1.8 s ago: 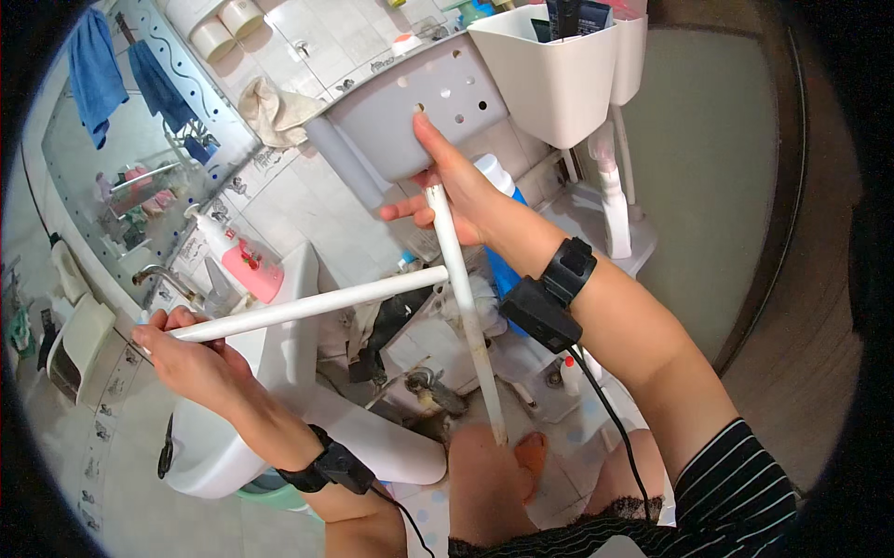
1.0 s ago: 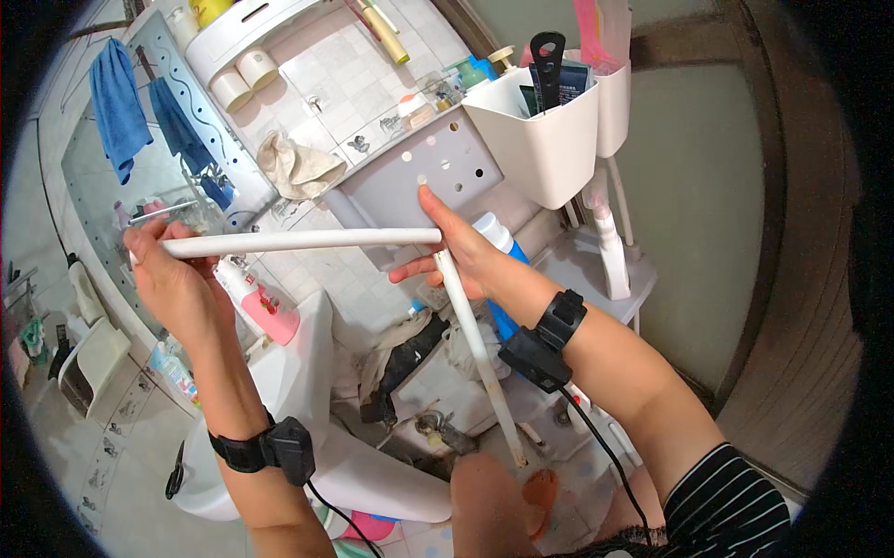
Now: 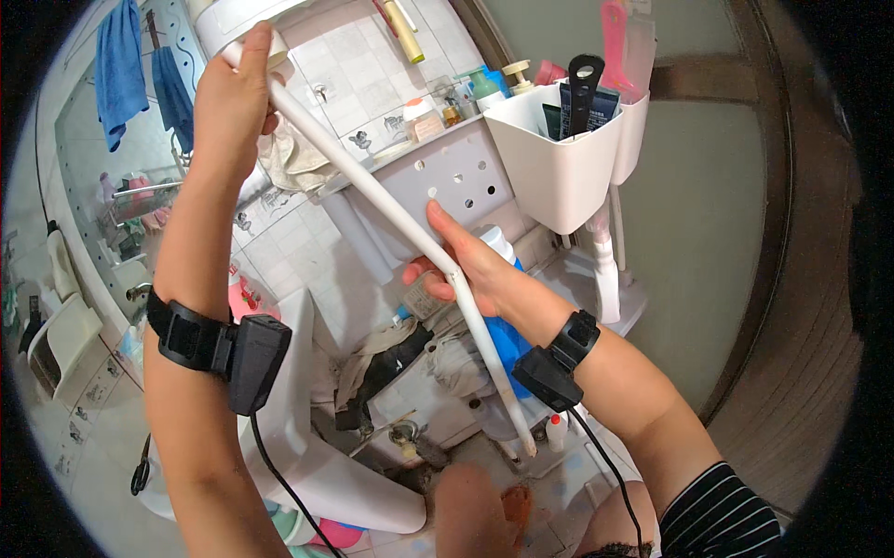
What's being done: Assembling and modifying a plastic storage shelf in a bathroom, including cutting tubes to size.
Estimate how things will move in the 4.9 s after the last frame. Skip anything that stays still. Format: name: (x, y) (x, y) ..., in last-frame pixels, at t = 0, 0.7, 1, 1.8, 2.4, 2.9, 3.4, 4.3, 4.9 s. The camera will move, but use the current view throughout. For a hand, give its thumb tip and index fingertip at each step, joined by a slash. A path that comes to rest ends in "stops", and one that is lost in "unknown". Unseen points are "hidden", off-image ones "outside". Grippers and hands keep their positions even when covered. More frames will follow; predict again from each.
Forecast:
thin white plastic tube: (346, 165) (391, 140) (370, 136) (416, 133) (255, 246) (355, 280) (379, 303) (415, 390) (433, 423)
rust-stained white tube: (493, 365) (496, 362) (488, 373) (427, 399) (390, 412) (421, 410) (434, 414) (465, 455) (466, 457)
gray plastic storage shelf: (426, 188) (433, 190) (443, 181) (421, 197) (423, 196) (419, 201) (415, 199) (422, 241) (422, 241)
left hand: (271, 25)/(273, 59) (372, 19)/(346, 51) (380, 129)/(318, 111) (465, 244)/(443, 240) (335, 322)/(327, 318) (392, 341)/(381, 336) (410, 352)/(403, 350) (445, 419)/(442, 420) (452, 430)/(451, 431)
right hand: (434, 202)/(399, 244) (442, 204)/(428, 244) (442, 201)/(427, 242) (441, 205)/(428, 235) (449, 197)/(425, 227) (450, 194)/(427, 223) (454, 193)/(428, 224) (457, 188)/(415, 229) (459, 191)/(421, 238)

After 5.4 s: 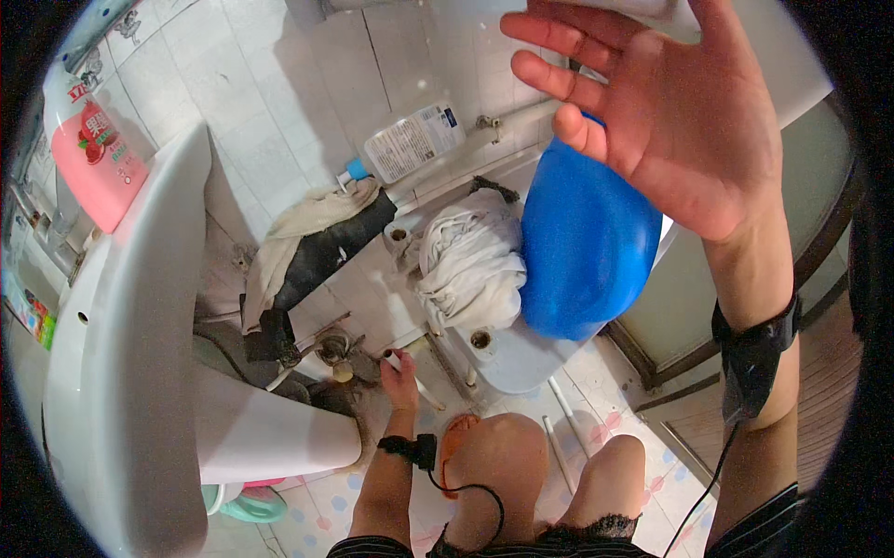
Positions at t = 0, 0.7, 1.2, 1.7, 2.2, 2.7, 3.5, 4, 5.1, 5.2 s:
thin white plastic tube: (393, 360) hidden hidden hidden hidden outside hidden hidden hidden hidden
rust-stained white tube: (423, 391) (428, 362) (410, 387) (355, 412) (394, 408) (392, 458) (421, 355) (363, 225) (385, 151) (383, 150)
left hand: (401, 357)/(400, 355) (442, 381)/(442, 379) (404, 415)/(410, 418) (352, 449)/(365, 447) (364, 515)/(411, 492) outside/(373, 524) (355, 531)/(354, 514) (381, 354)/(389, 358) (408, 287)/(415, 289) (403, 284)/(409, 284)
right hand: outside/(532, 9) (758, 29)/(641, 52) outside/(514, 38) outside (488, 54)/(490, 39) (503, 94)/(519, 28) (499, 49)/(509, 14) (550, 14)/outside outside outside

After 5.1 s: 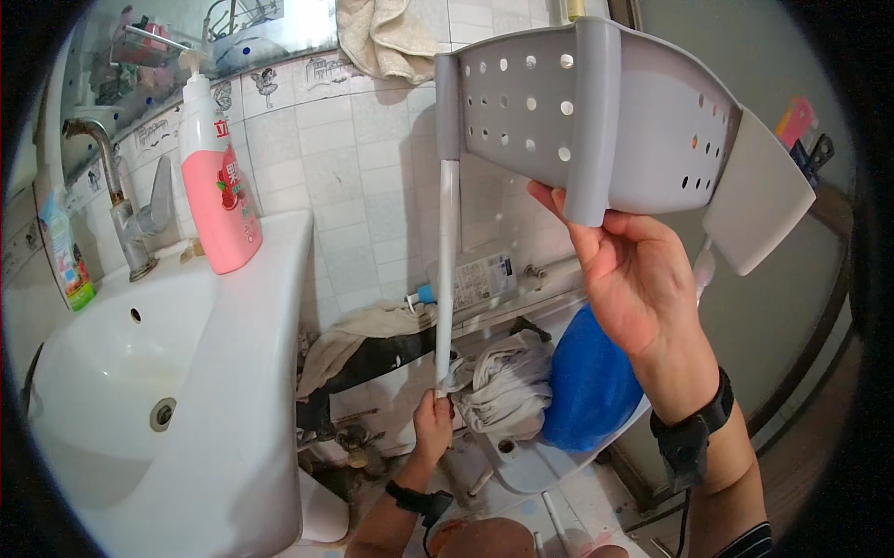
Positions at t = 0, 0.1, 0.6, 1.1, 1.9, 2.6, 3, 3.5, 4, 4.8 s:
rust-stained white tube: (446, 279) (443, 278) (445, 266) (440, 262) (442, 252) (444, 249) (443, 256) (444, 244) (444, 234) (450, 244)
gray plastic storage shelf: (598, 126) (602, 124) (607, 116) (607, 110) (607, 104) (606, 104) (579, 123) (599, 109) (603, 96) (591, 122)
left hand: (442, 397)/(446, 400) (438, 394)/(442, 395) (437, 374)/(436, 372) (437, 369)/(435, 371) (441, 353)/(439, 360) (447, 345)/(441, 351) (442, 353)/(438, 364) (437, 342)/(438, 348) (445, 318)/(440, 322) (439, 301)/(446, 315)
right hand: (606, 209)/(594, 170) (607, 210)/(593, 171) (616, 208)/(588, 164) (618, 205)/(592, 159) (615, 190)/(591, 153) (594, 275)/(565, 251) (589, 61)/(602, 35) (603, 33)/(587, 8) (602, 23)/(596, 12) (593, 29)/(592, 17)

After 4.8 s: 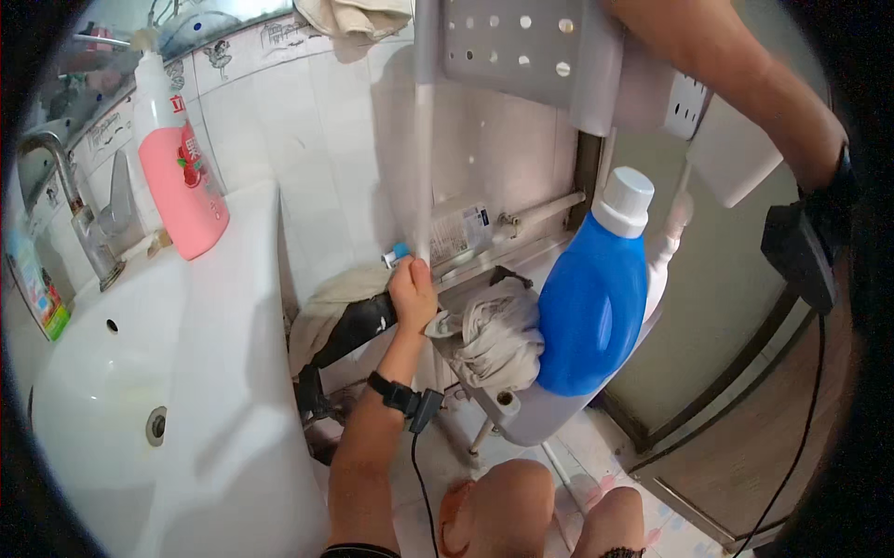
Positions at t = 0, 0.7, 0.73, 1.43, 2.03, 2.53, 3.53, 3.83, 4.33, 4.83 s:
rust-stained white tube: (423, 195) (428, 198) (426, 199) (457, 208) (454, 204) (451, 202) (463, 199) (485, 207) (446, 206) (481, 242)
gray plastic storage shelf: (573, 59) (573, 73) (571, 74) (579, 87) (585, 92) (575, 91) (567, 103) (575, 99) (577, 71) (577, 71)
left hand: (413, 259)/(422, 273) (405, 259)/(429, 251) (405, 262)/(425, 252) (457, 342)/(462, 333) (427, 327)/(424, 324) (422, 309)/(414, 301) (427, 314)/(419, 308) (431, 280)/(423, 276) (414, 279)/(409, 275) (411, 303)/(394, 290)
right hand: outside outside outside outside outside (576, 19)/(572, 8) (561, 90)/(557, 67) (597, 80)/(586, 56) (804, 225)/(812, 130) (653, 412)/(649, 398)

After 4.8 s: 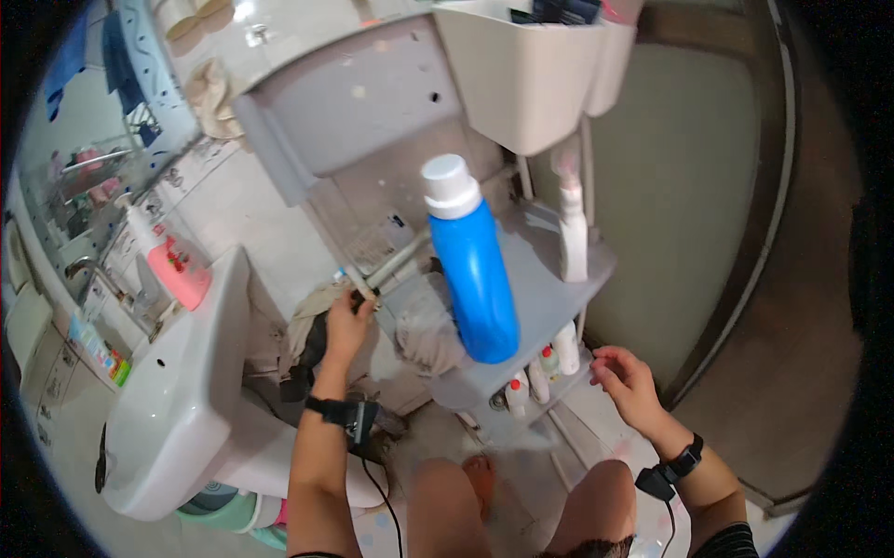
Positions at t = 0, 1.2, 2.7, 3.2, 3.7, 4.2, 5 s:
thin white plastic tube: (567, 479) (567, 479) (593, 400) (583, 420) (586, 393) (586, 393) (573, 383)
white tube with stained band: (568, 439) (579, 455) (622, 439) (625, 438) (625, 455) (624, 469) (599, 472)
left hand: (367, 301)/(356, 293) (562, 492)/(554, 493) (593, 405)/(597, 389) (575, 397)/(580, 396) (566, 379)/(569, 369) (572, 383)/(573, 367) (567, 370)/(573, 364)
right hand: (600, 371)/(598, 356) (612, 502)/(617, 498) (620, 485)/(622, 474) (619, 488)/(620, 477) (631, 497)/(632, 486) (635, 504)/(637, 493) (617, 502)/(615, 490)

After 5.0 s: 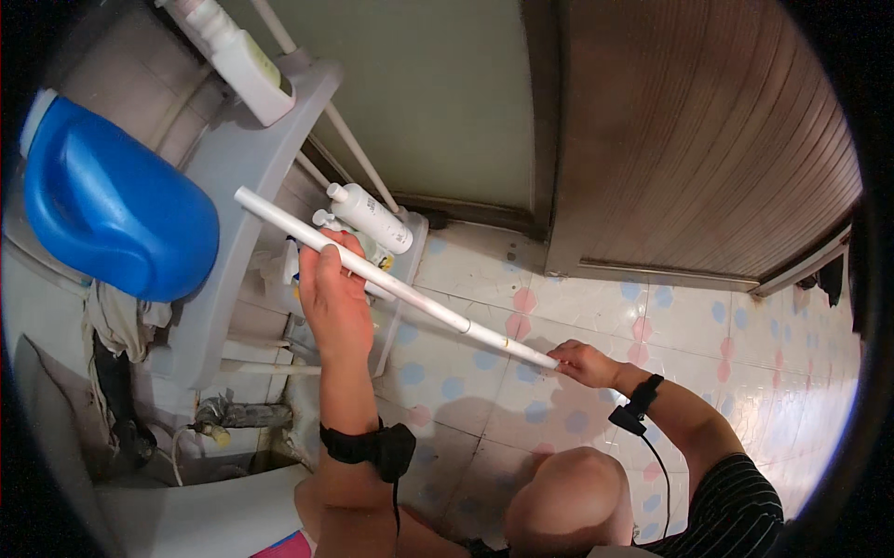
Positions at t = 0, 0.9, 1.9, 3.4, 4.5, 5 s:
thin white plastic tube: (352, 262) (391, 237) (430, 297) hidden (402, 170) (413, 184)
white tube with stained band: (513, 347) (487, 353) (447, 379) (347, 375) (382, 427) (381, 408)
left hand: (328, 249)/(335, 235) (408, 259)/(423, 241) (415, 305)/(420, 300) (400, 450)/(402, 441) (381, 490)/(373, 489) (378, 475)/(371, 473)
right hand: (559, 371)/(547, 359) (509, 386)/(498, 375) (427, 305)/(414, 294) (277, 308)/(253, 266) (459, 36)/(440, 42) (474, 45)/(458, 50)

